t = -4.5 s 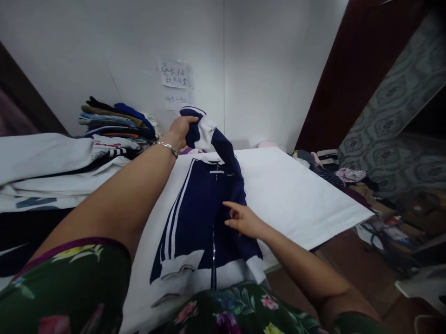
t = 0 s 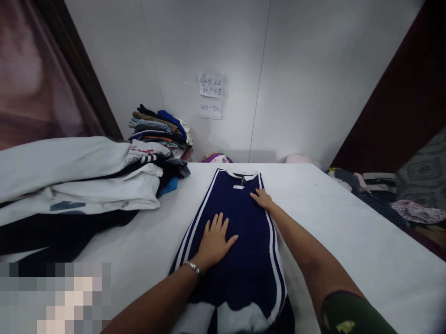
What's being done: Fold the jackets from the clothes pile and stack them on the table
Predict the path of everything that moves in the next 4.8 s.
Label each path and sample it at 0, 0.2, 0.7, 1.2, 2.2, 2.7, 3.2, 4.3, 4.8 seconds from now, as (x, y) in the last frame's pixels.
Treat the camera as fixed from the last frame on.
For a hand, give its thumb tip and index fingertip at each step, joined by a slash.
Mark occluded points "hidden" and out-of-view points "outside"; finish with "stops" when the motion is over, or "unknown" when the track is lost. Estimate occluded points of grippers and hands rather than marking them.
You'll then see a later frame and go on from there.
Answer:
navy jacket with white stripes: (233, 232) (236, 237) (232, 246) (231, 249) (234, 250) (236, 250) (231, 251) (230, 249) (228, 259)
left hand: (236, 235)/(227, 219) (237, 234)/(229, 219) (189, 247)/(187, 240) (187, 271)/(182, 261) (225, 250)/(221, 250) (233, 212)/(233, 205) (227, 231)/(219, 216) (195, 227)/(193, 220) (193, 242)/(190, 244)
right hand: (251, 193)/(255, 190) (258, 221)/(261, 211) (286, 283)/(282, 262) (269, 297)/(268, 260) (286, 301)/(292, 263) (302, 296)/(299, 255) (277, 313)/(283, 268) (249, 246)/(254, 229) (228, 238)/(229, 223)

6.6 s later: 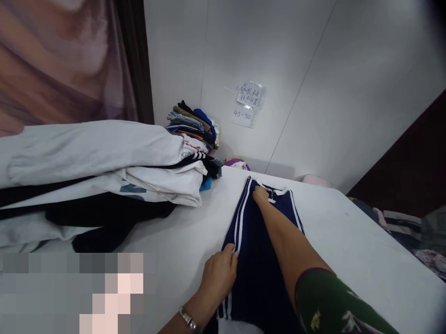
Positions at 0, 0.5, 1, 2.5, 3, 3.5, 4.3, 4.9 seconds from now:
navy jacket with white stripes: (261, 256) (257, 258) (263, 261) (279, 286) (279, 294) (256, 296) (223, 267) (213, 258)
left hand: (233, 254)/(234, 251) (229, 260)/(231, 261) (232, 257)/(229, 250) (220, 316)/(223, 311) outside/(226, 327) outside/(191, 314) unknown
right hand: (255, 192)/(256, 191) (253, 191)/(255, 191) (262, 199)/(261, 193) outside/(333, 305) outside outside (302, 316)/(292, 315) (289, 211)/(292, 209)

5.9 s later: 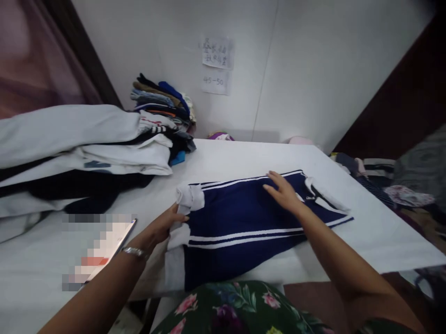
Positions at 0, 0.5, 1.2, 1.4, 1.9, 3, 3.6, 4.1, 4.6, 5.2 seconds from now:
navy jacket with white stripes: (248, 221) (254, 217) (248, 219) (244, 220) (243, 216) (248, 218) (252, 213) (251, 219) (254, 220) (259, 219)
left hand: (191, 220)/(192, 201) (182, 214)/(173, 202) (198, 193)/(198, 191) (196, 194)/(200, 191) (200, 197)/(200, 192) (196, 196)/(198, 192) (193, 193)/(187, 183) (185, 241)/(179, 235) (184, 239)/(178, 243) (178, 232)/(174, 222)
right hand: (267, 187)/(267, 176) (224, 203)/(222, 193) (266, 178)/(262, 174) (277, 178)/(272, 174) (287, 177)/(279, 172) (287, 175)/(290, 175) (284, 180)/(283, 173) (309, 224)/(306, 216) (290, 238)/(283, 229) (270, 234)/(263, 226)

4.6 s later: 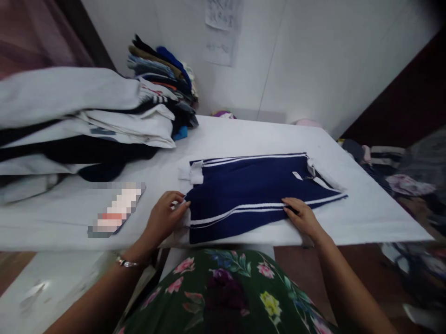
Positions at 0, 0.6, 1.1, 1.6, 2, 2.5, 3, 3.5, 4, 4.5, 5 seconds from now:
left hand: (188, 202)/(183, 205) (182, 197)/(178, 189) (191, 183)/(188, 185) (187, 179)/(185, 181) (218, 217)/(216, 208) (214, 205)/(211, 204) (217, 206)/(212, 204) (224, 174)/(221, 169) (219, 171)/(217, 166) (222, 176)/(221, 170) (192, 174)/(188, 167)
right hand: (285, 208)/(279, 201) (266, 204)/(261, 197) (267, 191)/(264, 179) (281, 188)/(280, 177) (343, 194)/(347, 191) (339, 183)/(342, 179) (339, 186)/(339, 181) (310, 177)/(307, 177) (311, 172)/(308, 170) (292, 171)/(295, 166) (277, 173)/(277, 164)

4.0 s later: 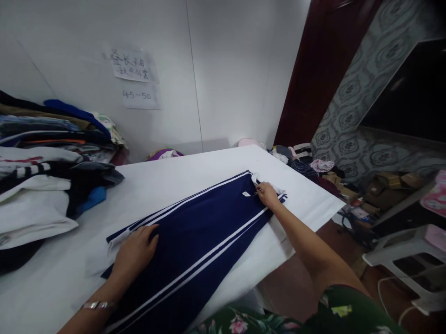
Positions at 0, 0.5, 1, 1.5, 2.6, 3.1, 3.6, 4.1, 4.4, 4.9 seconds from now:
navy jacket with white stripes: (203, 230) (211, 226) (212, 233) hidden (229, 215) (246, 203) (243, 201) stops
left hand: (158, 233)/(158, 225) (165, 236)/(164, 227) (108, 262)/(103, 252) unknown
right hand: (259, 188)/(256, 187) (243, 193)/(246, 187) (229, 203)/(227, 193) (181, 237)/(181, 223) unknown

